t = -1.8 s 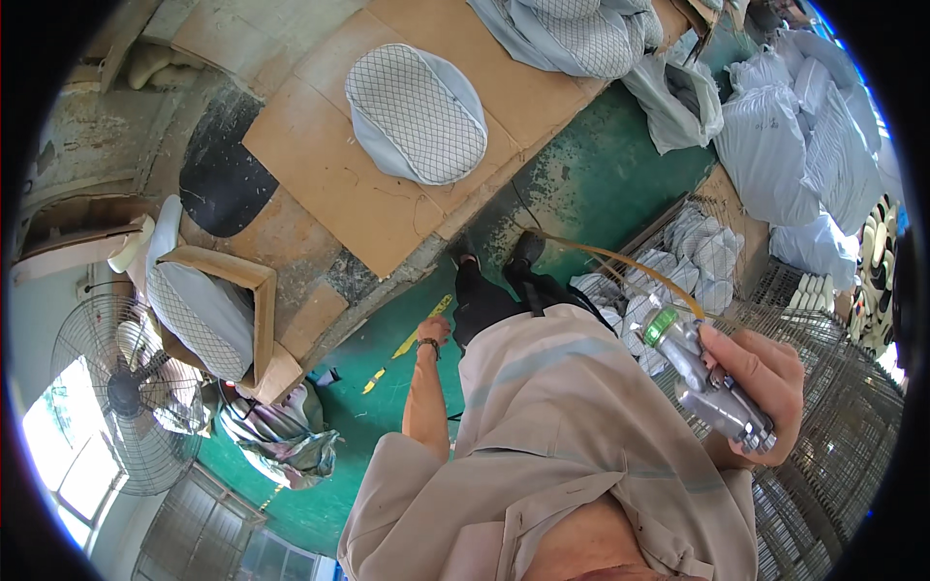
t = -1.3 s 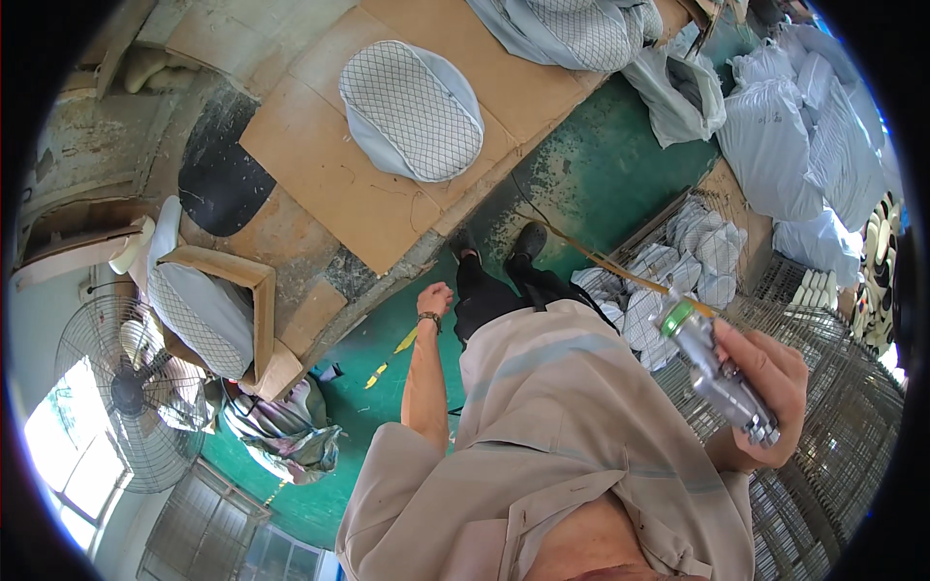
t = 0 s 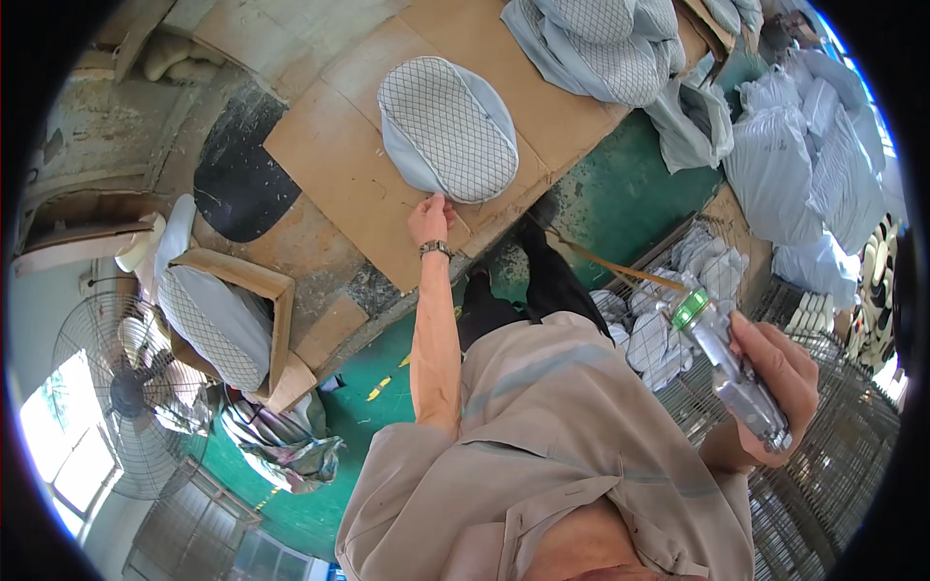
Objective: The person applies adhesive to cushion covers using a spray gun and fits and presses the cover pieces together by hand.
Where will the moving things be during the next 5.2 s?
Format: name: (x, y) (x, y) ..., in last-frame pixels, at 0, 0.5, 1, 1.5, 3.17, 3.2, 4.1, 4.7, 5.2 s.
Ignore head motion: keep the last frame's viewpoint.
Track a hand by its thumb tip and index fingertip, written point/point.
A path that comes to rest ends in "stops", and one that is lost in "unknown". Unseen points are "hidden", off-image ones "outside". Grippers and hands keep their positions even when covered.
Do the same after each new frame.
metal spray gun with green collar: (728, 366) (770, 275) (747, 228) (743, 229) (726, 214) (723, 211) (704, 221) stops
gray quilted cushion cover: (448, 129) (454, 117) (428, 122) (378, 4) outside stops
gray quilted cushion cover: hidden hidden hidden hidden (428, 65) (424, 74) (461, 110) stops
left hand: (440, 192)/(442, 199) (428, 187)/(420, 192) (362, 116)/(365, 124) (284, 24)/(288, 28) (493, 22)/(464, 14) (472, 43)/(434, 32) (482, 148)/(445, 123) (485, 90)/(457, 61) (510, 145)/(482, 114)
right hand: (719, 407)/(739, 313) (767, 317)/(771, 224) (751, 263)/(744, 188) (751, 265)/(745, 193) (716, 232)/(722, 188) (716, 232)/(721, 188) (709, 252)/(702, 181) stops

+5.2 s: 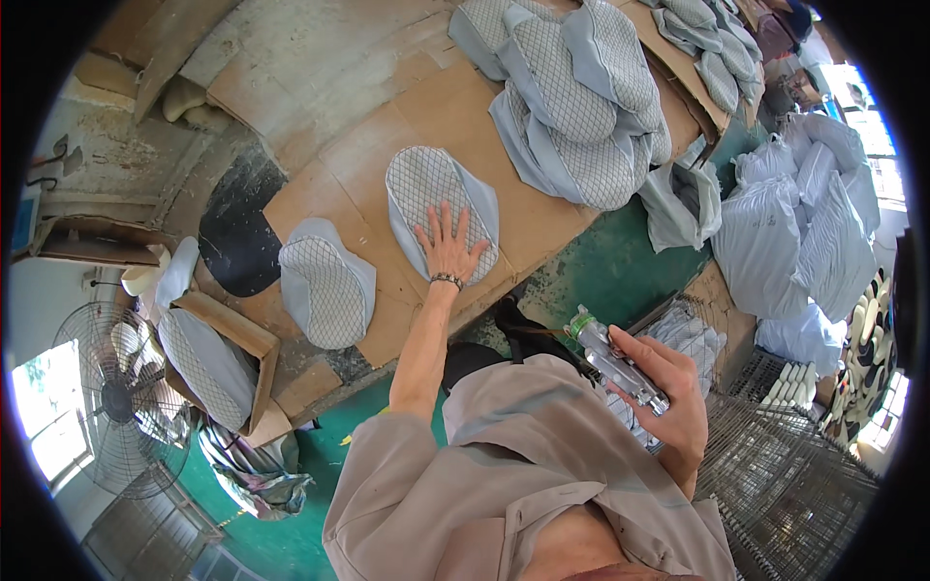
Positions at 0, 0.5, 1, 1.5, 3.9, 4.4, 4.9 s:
metal spray gun with green collar: (616, 360) (621, 389) (634, 406) (607, 448) (677, 440) (669, 454) (682, 454)
left hand: (486, 242)/(464, 209) (487, 240)/(467, 210) (487, 242)/(466, 211) (480, 321)/(475, 309) (438, 270)/(439, 280) (435, 270)/(435, 279) (430, 269)/(430, 274)
right hand: (619, 385)/(618, 328) (632, 425)/(624, 348) (636, 429)/(645, 365) (607, 468)/(612, 411) (667, 465)/(689, 404) (668, 486)/(676, 416) (679, 487)/(686, 426)

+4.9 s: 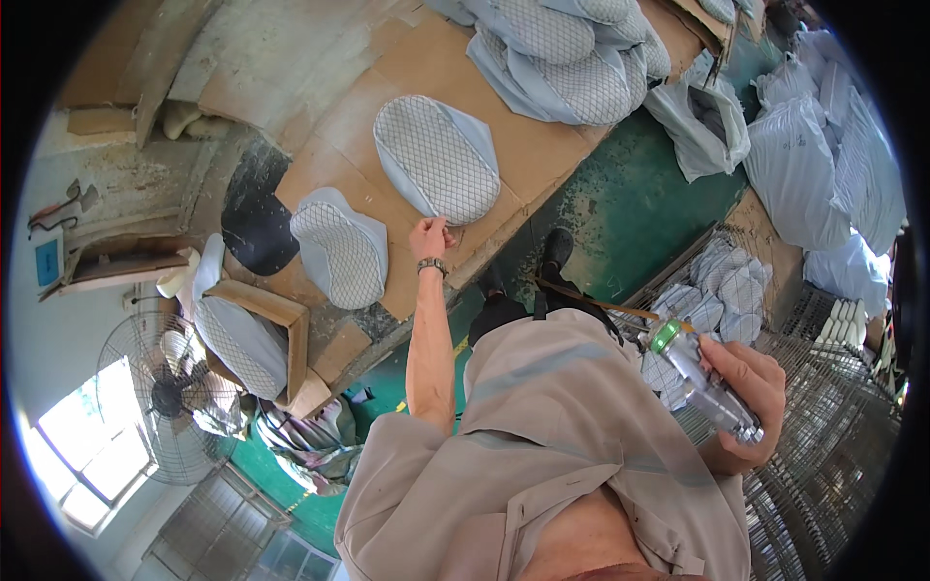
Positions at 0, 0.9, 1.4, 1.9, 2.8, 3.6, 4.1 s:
metal spray gun with green collar: (703, 381) (704, 341) (649, 321) (618, 338) (572, 354) (556, 356) (571, 351)
gray quilted cushion cover: (436, 160) (575, 35) stops
gray quilted cushion cover: (340, 248) (340, 248) (340, 248) (390, 203) hidden (435, 187) (448, 187)
left hand: (441, 216)/(442, 222) (579, 135)/(570, 126) (326, 237)/(287, 237) (341, 194)/(325, 181) unknown
right hand: (702, 426)/(705, 343) (693, 361)/(711, 308) (648, 340)/(648, 286) (620, 359)/(615, 304) (584, 377)/(563, 313) (564, 385)/(546, 316) (601, 387)/(565, 311)

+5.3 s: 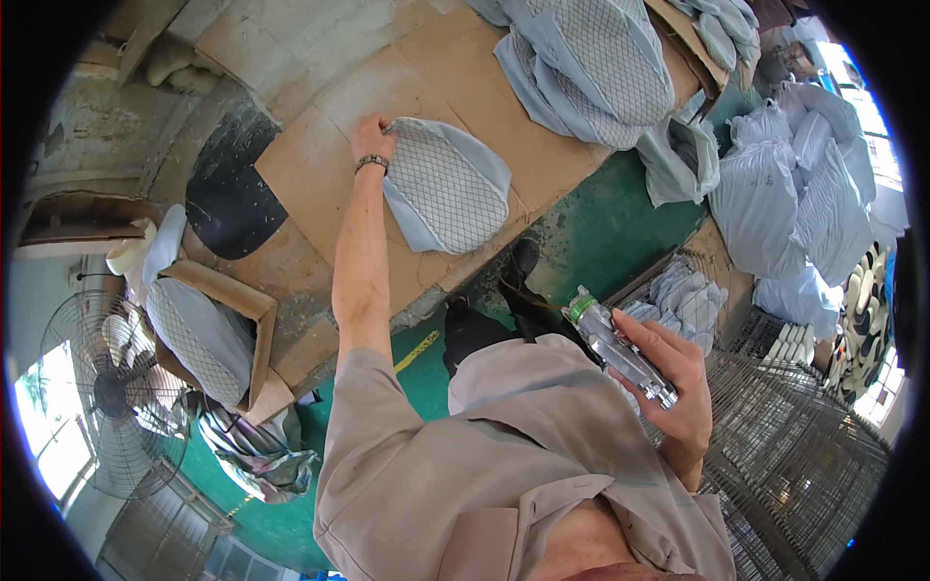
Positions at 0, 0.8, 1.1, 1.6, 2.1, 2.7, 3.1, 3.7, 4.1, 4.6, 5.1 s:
metal spray gun with green collar: (620, 349) (610, 351) (617, 359) (631, 393) (664, 388) (690, 378) (701, 379) (709, 383) (718, 361) (689, 391) (693, 386)
gray quilted cushion cover: (445, 186) (446, 191) (446, 191) (446, 191) (446, 191) (446, 191) (446, 191) (446, 191) (439, 178) (433, 168) (434, 167)
left hand: (396, 135)/(386, 124) (460, 178)/(434, 152) (488, 210)/(461, 184) (493, 235)/(478, 216) (437, 310)/(442, 320) (434, 343)/(445, 351) (445, 329)/(456, 336) (430, 290)/(435, 287) (392, 206)/(380, 213) (386, 191)/(375, 194) (373, 213)/(363, 213)
right hand: (641, 384)/(620, 313) (611, 371)/(607, 308) (616, 382)/(613, 321) (634, 413)/(640, 346) (653, 411)/(664, 348) (690, 414)/(686, 351) (709, 419)/(697, 348) (721, 411)/(711, 351) (712, 377)/(716, 323) (692, 399)/(691, 351) (691, 413)/(694, 351)

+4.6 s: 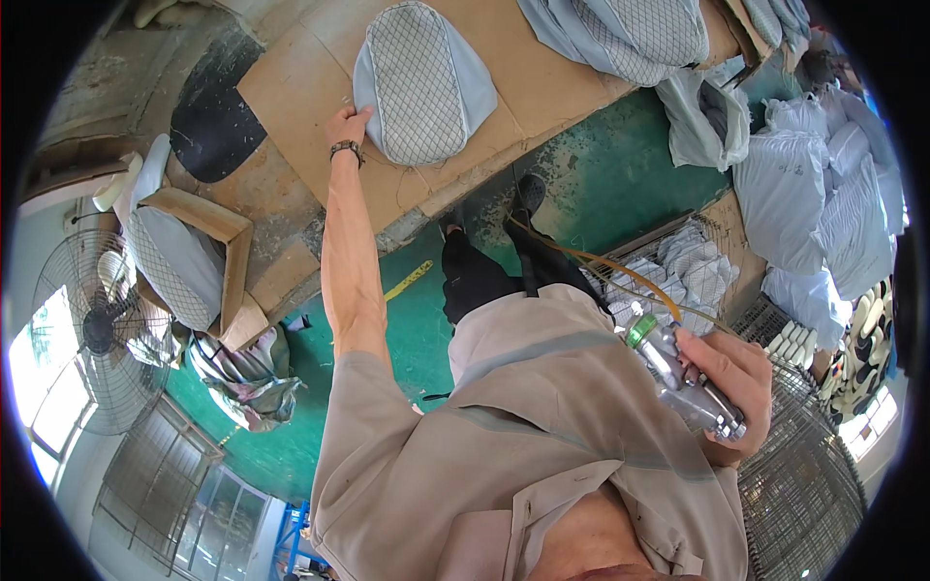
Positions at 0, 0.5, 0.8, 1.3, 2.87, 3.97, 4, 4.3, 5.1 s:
metal spray gun with green collar: (683, 376) (690, 368) (706, 360) (707, 361) (689, 227) (452, 98) (409, 90) (233, 151) (212, 177)
gray quilted cushion cover: (420, 83) (420, 81) (420, 81) (414, 82) hidden outside stops
left hand: (371, 108)/(361, 112) (354, 131)/(345, 131) (374, 184)/(372, 181) (393, 151)/(390, 157) unknown
right hand: (685, 386)/(694, 323) (681, 403)/(698, 325) (684, 427)/(703, 325) (691, 385)/(726, 311) (727, 250)/(742, 186) (393, 168)/(374, 99) (335, 164)/(325, 96) (232, 244)/(195, 168) (518, 208)/(522, 174)

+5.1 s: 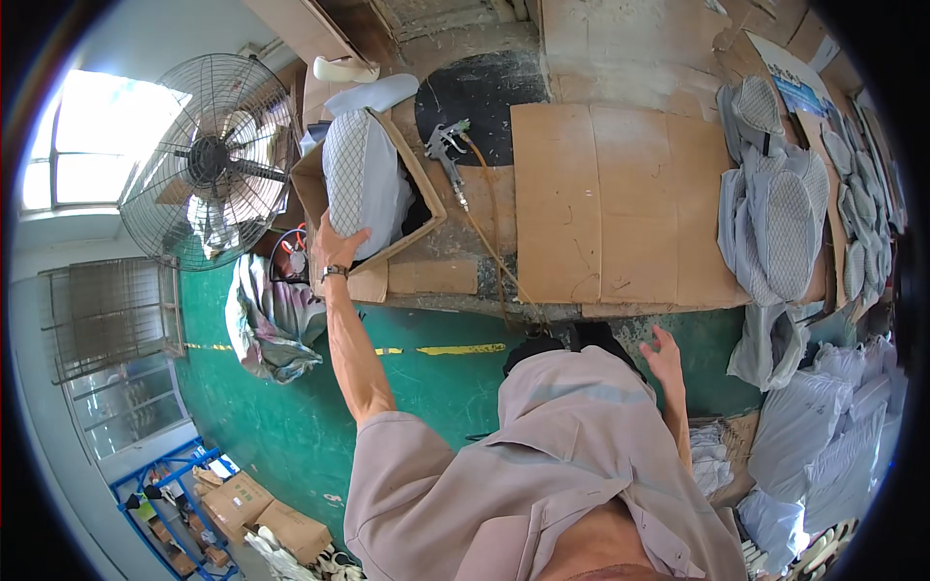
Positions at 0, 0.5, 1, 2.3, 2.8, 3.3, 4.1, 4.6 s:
stack of gray quilted covers: (362, 182) (362, 182) (356, 186) (277, 65) (622, 230) (661, 203) (632, 223) (649, 215)
left hand: (367, 232)/(331, 209) (367, 241)/(312, 224) (374, 251)/(318, 232) (243, 128)/(222, 104) (585, 287)/(600, 257) (644, 242)/(618, 205) (620, 218)/(598, 212) (626, 214)/(612, 203)
right hand: (644, 347)/(657, 326) (631, 330)/(640, 310) (621, 321)/(631, 302) (552, 266)/(548, 231) (617, 246)/(612, 241) (664, 263)/(687, 236) (641, 260)/(642, 244) (662, 234)/(654, 222)

